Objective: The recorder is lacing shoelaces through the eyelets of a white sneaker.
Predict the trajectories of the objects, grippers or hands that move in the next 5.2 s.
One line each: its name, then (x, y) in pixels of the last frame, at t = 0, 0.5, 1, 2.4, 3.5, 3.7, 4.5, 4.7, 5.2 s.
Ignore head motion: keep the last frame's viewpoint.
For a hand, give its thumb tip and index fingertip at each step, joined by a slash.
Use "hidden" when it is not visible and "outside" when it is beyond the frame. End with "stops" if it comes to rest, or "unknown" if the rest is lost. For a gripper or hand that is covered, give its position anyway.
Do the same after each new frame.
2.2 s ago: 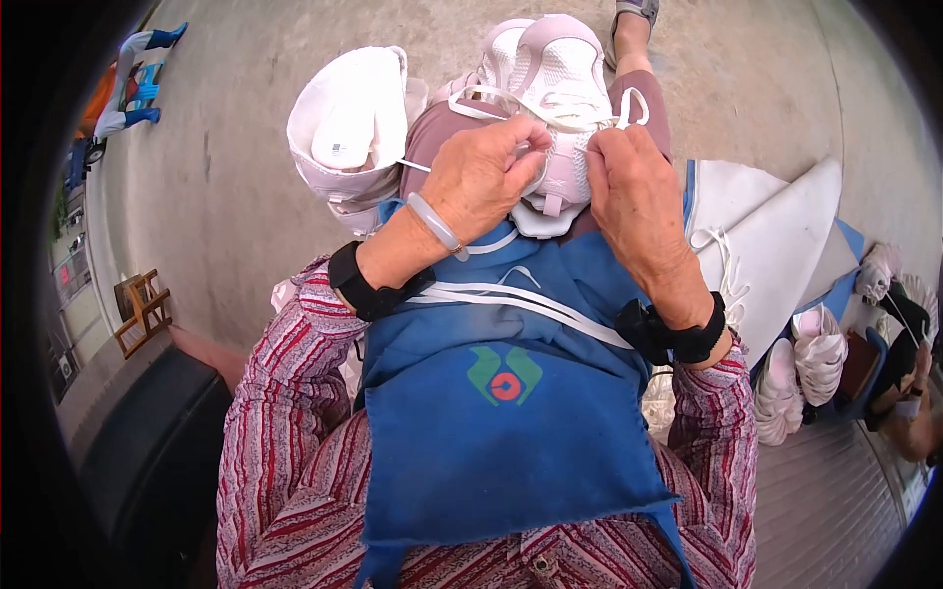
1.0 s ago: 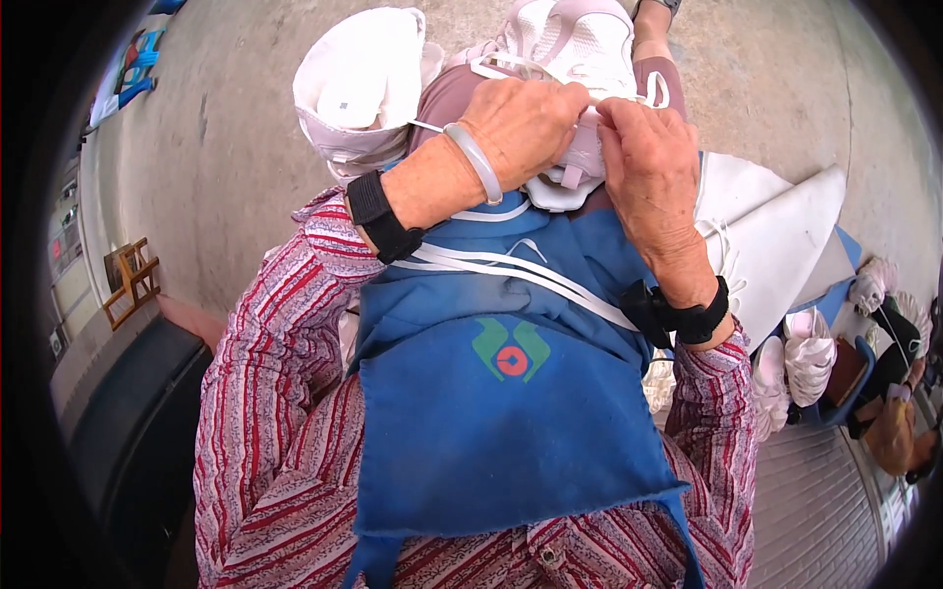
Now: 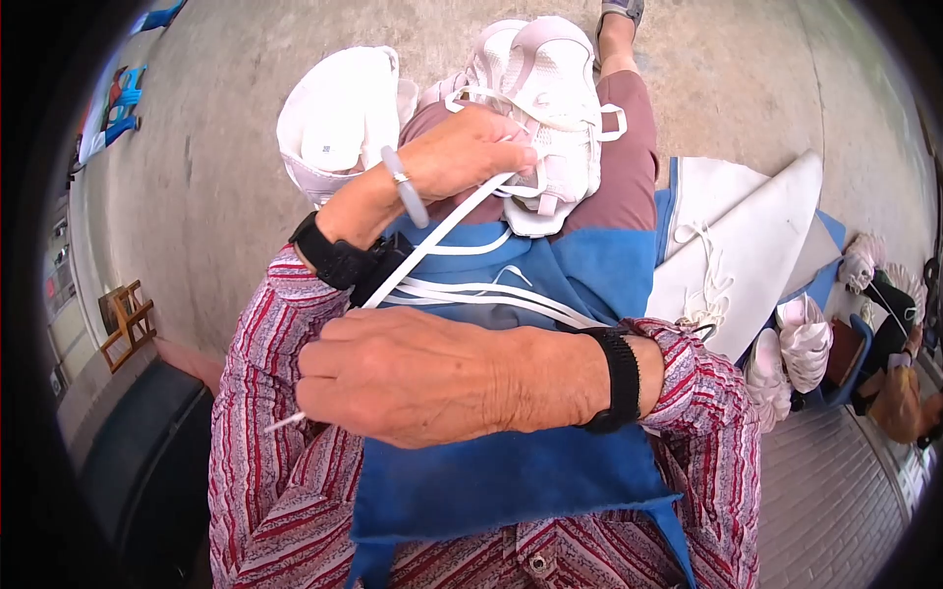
white and pink sneaker: (553, 125) (552, 125) (537, 110) (551, 127) (551, 127) (551, 127) (553, 108) (552, 119) (554, 122)
white shoelace: (504, 177) (510, 153) (515, 156) (551, 147) (524, 163) (522, 155) (556, 124) stops
left hand: (531, 154)/(516, 169) (427, 222)/(415, 236) (468, 258)/(452, 254) (403, 182)/(398, 182) (464, 258)/(476, 231) (542, 253)/(569, 183) (548, 175)/(552, 151) (525, 156)/(534, 142) (538, 154)/(536, 138)
right hand: (347, 415)/(346, 403) (620, 157)/(621, 145) (549, 193)/(543, 169) (907, 322)/(894, 293) (604, 211)/(567, 207) (542, 241)/(515, 204) (575, 160)/(577, 150) (574, 163)/(576, 149) (578, 168)/(580, 154)

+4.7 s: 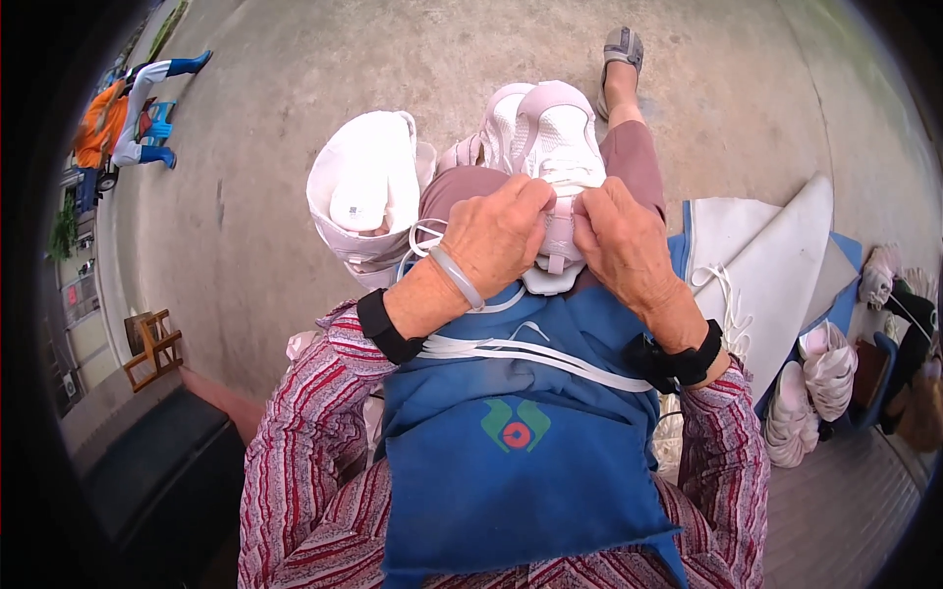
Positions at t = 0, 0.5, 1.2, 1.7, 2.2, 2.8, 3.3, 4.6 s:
white shoelace: (563, 180) (567, 183) (551, 196) (548, 208) (561, 183) (558, 185) stops
left hand: (537, 216)/(544, 202) (548, 214)/(546, 198) (518, 235)/(510, 230) (499, 250)/(494, 245) (538, 227)/(540, 210) (529, 235)/(527, 226) (531, 220)/(543, 201) (538, 222)/(534, 221)
right hand: (582, 220)/(583, 207) (586, 224)/(587, 211) (586, 234)/(580, 223) (600, 228)/(603, 210) (593, 203)/(598, 184) (586, 186)/(595, 206) (588, 245)/(594, 245) (587, 236)/(578, 257)

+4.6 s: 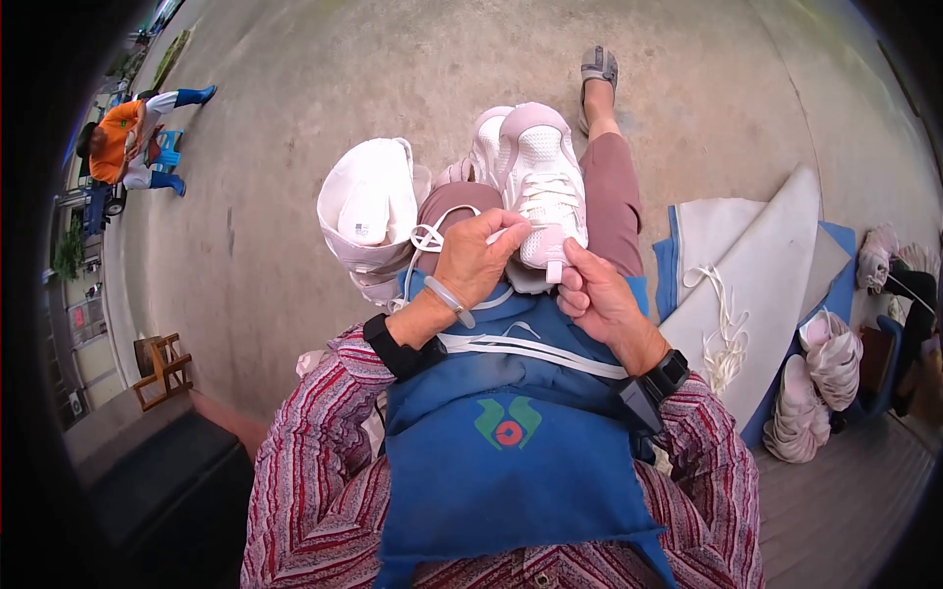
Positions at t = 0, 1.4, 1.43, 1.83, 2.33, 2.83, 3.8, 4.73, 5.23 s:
white shoelace: (542, 199) (539, 195) (540, 195) (542, 191) (533, 205) (525, 206) (546, 211) (546, 212) (547, 200)
left hand: (526, 229)/(523, 229) (526, 224)/(517, 221) (526, 225)/(518, 221) (525, 225)/(520, 218) (521, 243)/(507, 232) (523, 249)/(538, 245) (534, 221)/(553, 217) (522, 259)/(521, 283) (519, 218)/(521, 208)
right hand: (572, 239)/(565, 260) (558, 242)/(555, 262) (559, 243)/(555, 263) (558, 241)/(554, 263) (559, 244)/(553, 267) (569, 222)/(569, 215) (654, 193)/(643, 194) (674, 222)/(672, 223) (576, 235)/(583, 227)

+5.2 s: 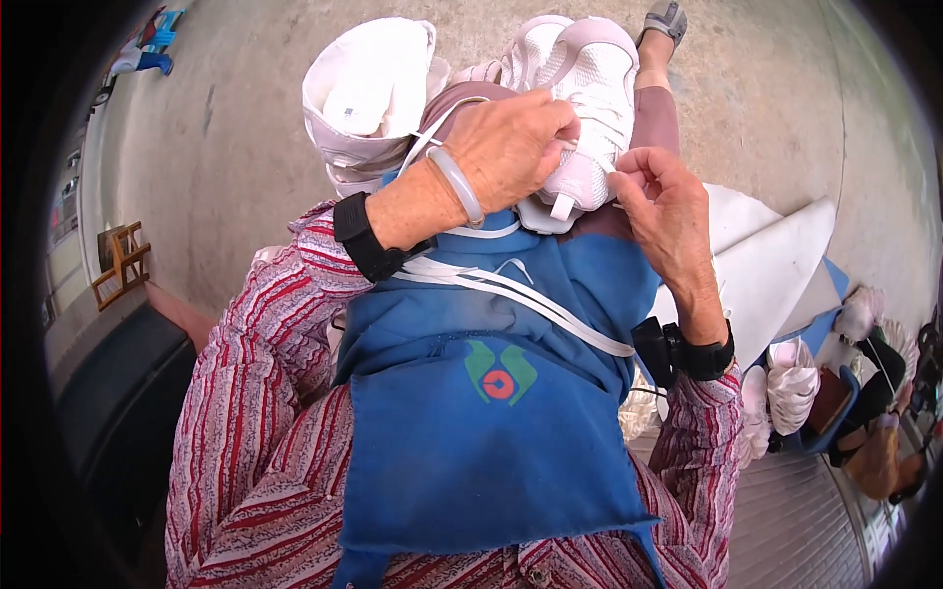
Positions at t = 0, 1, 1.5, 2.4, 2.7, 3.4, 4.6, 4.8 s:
white shoelace: (592, 133) (583, 120) (585, 126) (583, 143) (581, 155) (603, 149) stops
left hand: (554, 142)/(560, 132) (562, 154)/(531, 151) (564, 164)/(534, 152) (561, 156)/(551, 144) (563, 156)/(561, 144) (583, 152)/(578, 137) (582, 148)/(579, 156) (584, 153)/(579, 155)
right hand: (613, 181)/(621, 174) (589, 151)/(600, 151) (593, 162)/(601, 157) (588, 161)/(592, 149) (596, 183)/(595, 193) (628, 162)/(628, 147) stops

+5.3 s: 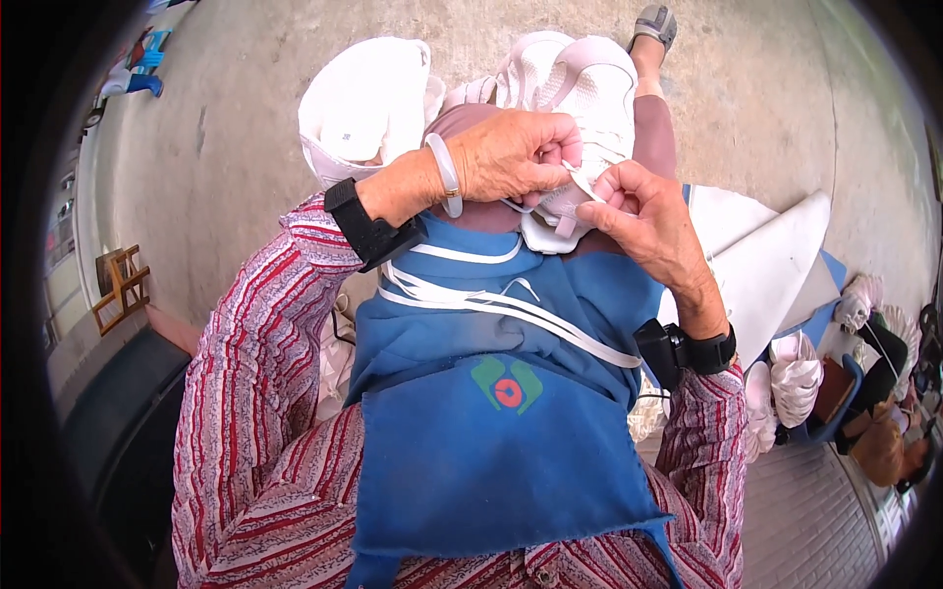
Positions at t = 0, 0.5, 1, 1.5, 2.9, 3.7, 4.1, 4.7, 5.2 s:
white shoelace: (586, 174) (585, 174) (595, 163) (593, 165) (574, 165) (576, 166) (569, 158) stops
left hand: (566, 178)/(567, 170) (561, 178)/(574, 169) (582, 173)/(589, 182) (571, 165)/(548, 174) (306, 120)/(304, 150) (354, 103)/(377, 89) (498, 220)/(503, 201) (479, 210)/(473, 216) (515, 190)/(504, 224)
right hand: (588, 216)/(602, 208) (580, 216)/(589, 203) (613, 193)/(603, 170) (628, 209)/(637, 178) (654, 192)/(663, 185) (625, 215)/(620, 204) (634, 178)/(632, 175) (627, 188)/(628, 182) (629, 184)/(633, 184)

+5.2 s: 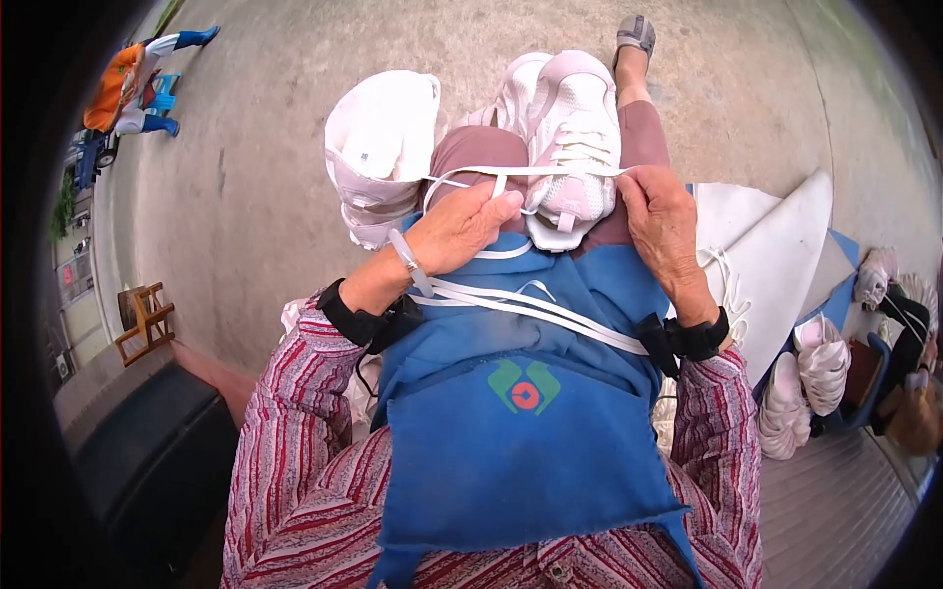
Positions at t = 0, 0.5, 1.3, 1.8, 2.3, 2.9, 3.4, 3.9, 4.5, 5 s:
white shoelace: (560, 168) (570, 168) (576, 163) (580, 165) (578, 160) (580, 167) (577, 164) (579, 163) (567, 169) (571, 195)
left hand: (516, 198)/(511, 231) (532, 193)/(524, 209) (532, 170)/(532, 170) (531, 169)/(528, 173) (545, 156)/(539, 165) (544, 158)/(539, 172) (541, 163)/(537, 172) (542, 171)/(536, 170) (574, 186)/(586, 235) (606, 201)/(623, 230)
right hand: (622, 181)/(627, 182) (613, 199)/(627, 191) (620, 193)/(618, 182) (550, 249)/(551, 238) (569, 192)/(571, 176) (566, 186)/(567, 178) (567, 185)/(568, 177) (558, 183)/(566, 182) (576, 266)/(577, 279) (608, 360)/(608, 361)

